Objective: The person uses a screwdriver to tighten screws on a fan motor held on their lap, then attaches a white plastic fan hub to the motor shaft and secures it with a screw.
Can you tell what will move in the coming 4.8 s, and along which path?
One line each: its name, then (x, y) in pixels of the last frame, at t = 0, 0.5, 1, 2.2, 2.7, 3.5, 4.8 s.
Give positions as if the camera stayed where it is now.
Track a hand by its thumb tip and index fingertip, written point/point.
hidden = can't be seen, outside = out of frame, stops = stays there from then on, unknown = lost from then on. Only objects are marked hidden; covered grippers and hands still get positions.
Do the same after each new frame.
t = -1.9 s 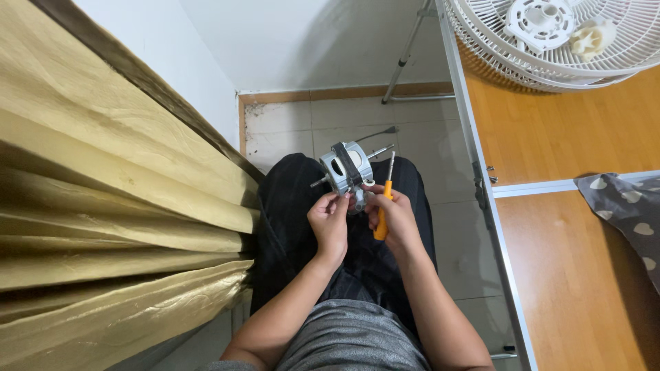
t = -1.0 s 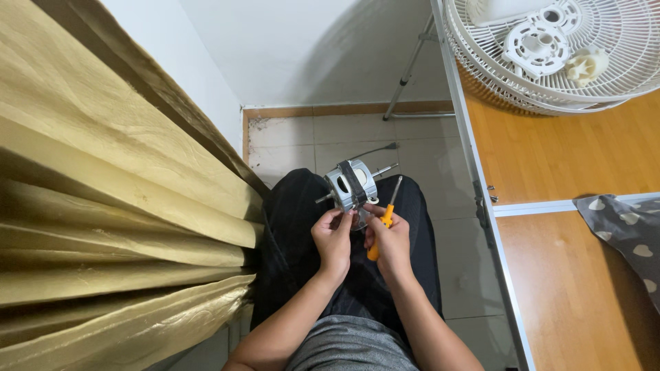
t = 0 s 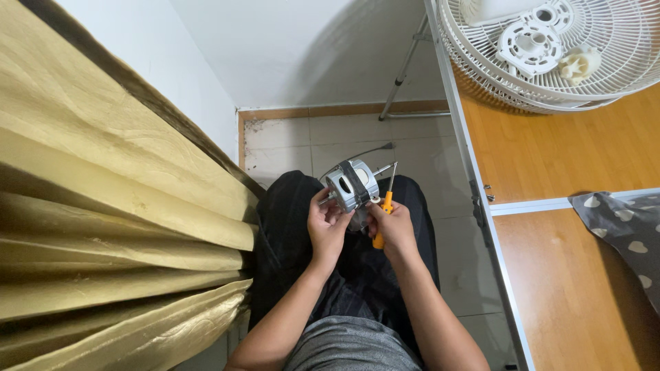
silver metal fan motor: (353, 183) (358, 189) (357, 192) (361, 197) (359, 197) (348, 164) (340, 168)
orange-handled screwdriver: (387, 205) (390, 216) (386, 203) (395, 201) (395, 205) (373, 236) (366, 235)
left hand: (351, 207)/(334, 188) (358, 213)/(338, 188) (366, 212)/(336, 202) (350, 154)/(370, 180) (347, 154)/(367, 177) (350, 121)/(356, 143) (356, 129)/(362, 152)
right hand: (369, 203)/(369, 209) (369, 214)/(372, 209) (356, 212)/(368, 202) (371, 221)/(375, 200) (371, 218)/(379, 190) (369, 250)/(371, 214) (361, 243)/(365, 209)

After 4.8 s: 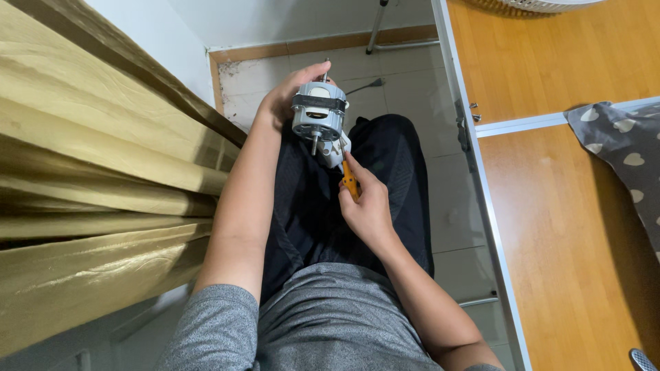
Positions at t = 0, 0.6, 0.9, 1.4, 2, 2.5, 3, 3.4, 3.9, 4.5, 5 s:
silver metal fan motor: (319, 107) (319, 108) (323, 110) (317, 106) (318, 107) (320, 111) (328, 133) (336, 156) (342, 165) (347, 168) (349, 168)
orange-handled screwdriver: (349, 178) (348, 174) (351, 178) (345, 181) (345, 182) (347, 178) (367, 187) (379, 196) (386, 203) (391, 203) (394, 201)
left hand: (333, 59)/(341, 87) (326, 60)/(336, 89) (325, 58)/(338, 89) (328, 58)/(337, 87) (327, 62)/(337, 90) (326, 64)/(338, 95) (316, 84)/(341, 115) (316, 111)/(344, 135) (317, 125)/(352, 139) (329, 134)/(355, 140) (330, 136)/(356, 142)
right hand: (344, 186)/(347, 151) (352, 186)/(350, 152) (347, 183)/(350, 147) (342, 194)/(347, 156) (343, 192)/(347, 153) (344, 184)/(349, 155) (361, 195)/(366, 177) (376, 200)/(374, 184) (384, 209)/(390, 196) (390, 210)/(396, 202) (393, 210)/(400, 198)

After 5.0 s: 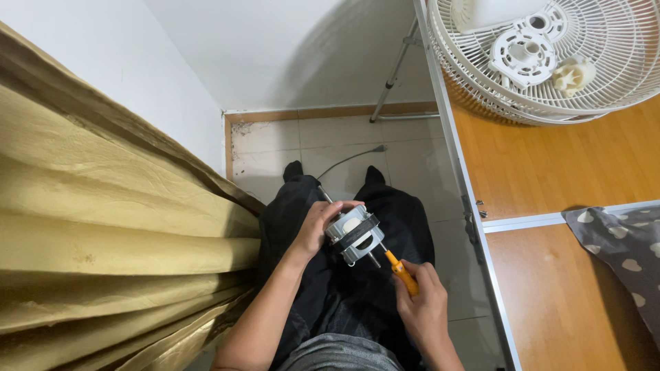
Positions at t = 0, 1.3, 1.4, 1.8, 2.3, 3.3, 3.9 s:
silver metal fan motor: (355, 233) (356, 223) (356, 222) (351, 221) (355, 220) (357, 215) (355, 214)
orange-handled screwdriver: (397, 267) (394, 257) (395, 257) (396, 259) (395, 258) (398, 250) (397, 252)
left hand: (338, 202)/(361, 207) (343, 194)/(359, 198) (342, 194)/(359, 198) (343, 190)/(360, 198) (350, 188)/(364, 197) (352, 181)/(366, 194) (352, 181)/(363, 192)
right hand: (396, 276)/(403, 264) (391, 265)/(395, 249) (392, 264)/(397, 250) (392, 264)/(402, 251) (394, 265)/(399, 250) (398, 258)/(401, 238) (396, 258)/(399, 243)

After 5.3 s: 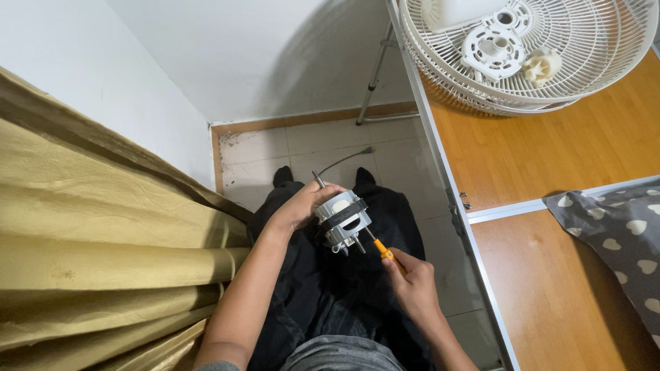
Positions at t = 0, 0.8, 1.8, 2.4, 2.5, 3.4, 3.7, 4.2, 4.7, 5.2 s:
silver metal fan motor: (342, 216) (339, 216) (338, 216) (339, 215) (339, 215) (342, 200) (337, 198) (336, 199) (335, 200) (335, 189)
orange-handled screwdriver: (386, 254) (383, 253) (383, 252) (389, 261) (394, 262) (382, 213) (370, 216) (378, 212) (379, 219) (362, 201)
left hand: (338, 184)/(350, 193) (332, 184)/(343, 188) (337, 185)/(351, 194) (334, 182)/(349, 189) (324, 177)/(344, 180) (343, 223)/(317, 187) (334, 220)/(311, 182) (337, 219)/(308, 177) (336, 223)/(310, 181) (339, 209)/(314, 169)
right hand: (384, 257)/(386, 248) (386, 261)/(388, 246) (383, 256)/(384, 248) (388, 267)/(392, 256) (392, 266)/(396, 257) (371, 221)/(377, 202) (359, 224)/(363, 207) (368, 222)/(370, 204) (369, 228)/(370, 210) (350, 208)/(361, 190)

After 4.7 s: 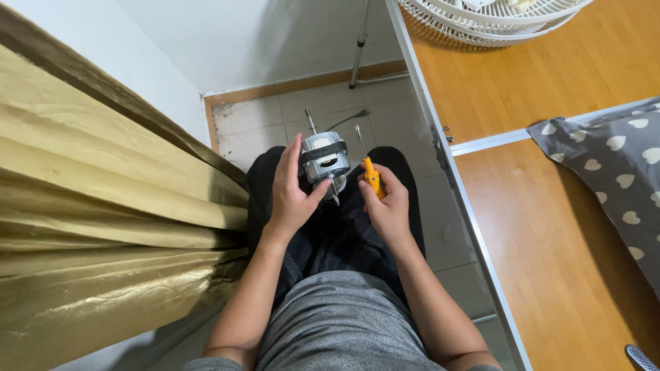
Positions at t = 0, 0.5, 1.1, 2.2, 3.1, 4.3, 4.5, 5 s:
silver metal fan motor: (324, 155) (324, 143) (318, 138) (323, 156) (333, 160) stops
orange-handled screwdriver: (370, 173) (352, 155) (348, 143) (358, 163) (338, 152) (476, 120) (487, 120) (485, 129)
left hand: (328, 180)/(299, 137) (330, 166)/(302, 126) (325, 160)/(300, 120) (325, 177)/(297, 130) (282, 132)/(283, 129) (412, 70)/(413, 71) (430, 70)/(429, 74) (459, 94)/(455, 91)
right hand: (361, 183)/(362, 166) (341, 164)/(351, 146) (338, 154)/(349, 141) (360, 179)/(359, 155) (363, 180)/(368, 157) (469, 181)/(489, 168) (476, 177)/(495, 164) (468, 177)/(484, 169)

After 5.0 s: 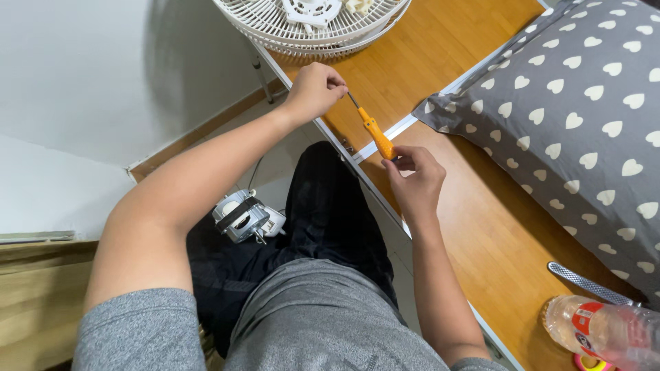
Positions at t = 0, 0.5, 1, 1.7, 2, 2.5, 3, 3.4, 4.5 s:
cream plastic fan gearbox housing: (359, 4) (359, 4) (359, 4) (359, 4) (359, 4) (359, 4) (359, 12) (345, 3) (310, 102)
left hand: (349, 88)/(346, 85) (353, 106)/(336, 105) (353, 114)/(337, 112) (355, 96)/(342, 93) (346, 47)/(341, 45) (341, 54)/(337, 18) (340, 61)/(335, 24) (344, 50)/outside (319, 116)/(307, 83)
right hand: (386, 160)/(395, 149) (383, 161)/(390, 151) (383, 165)/(391, 156) (394, 135)/(407, 118) (387, 84)/(396, 67) (369, 27)/outside (358, 37)/(374, 7) (353, 44)/(359, 3) (348, 125)/(351, 79)

